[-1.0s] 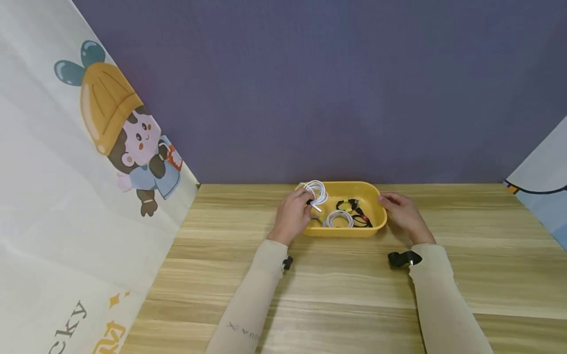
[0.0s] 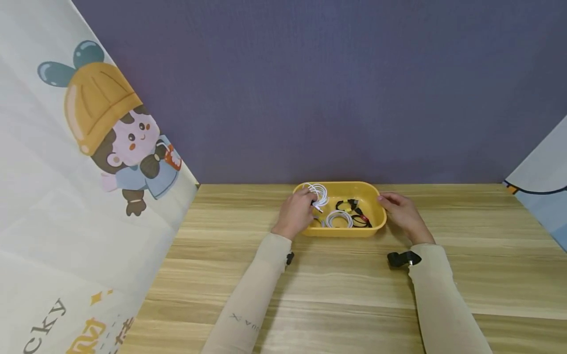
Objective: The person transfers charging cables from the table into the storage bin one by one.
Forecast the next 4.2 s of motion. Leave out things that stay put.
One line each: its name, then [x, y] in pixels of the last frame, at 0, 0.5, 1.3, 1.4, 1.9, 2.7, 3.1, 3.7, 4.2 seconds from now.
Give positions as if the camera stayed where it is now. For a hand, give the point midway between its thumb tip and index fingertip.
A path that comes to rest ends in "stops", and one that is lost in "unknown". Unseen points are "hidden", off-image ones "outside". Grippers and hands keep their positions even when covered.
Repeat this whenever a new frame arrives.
coiled white charging cable with black tie: [317, 196] [324, 193] [325, 186] [324, 186] [322, 188] [318, 202] [314, 213] [313, 217] [313, 218]
left hand: [316, 206] [323, 206] [326, 198] [326, 199] [323, 200] [318, 214] [313, 226] [310, 229] [314, 219]
right hand: [383, 196] [387, 189] [385, 177] [385, 177] [384, 177] [384, 194] [384, 210] [384, 216] [384, 215]

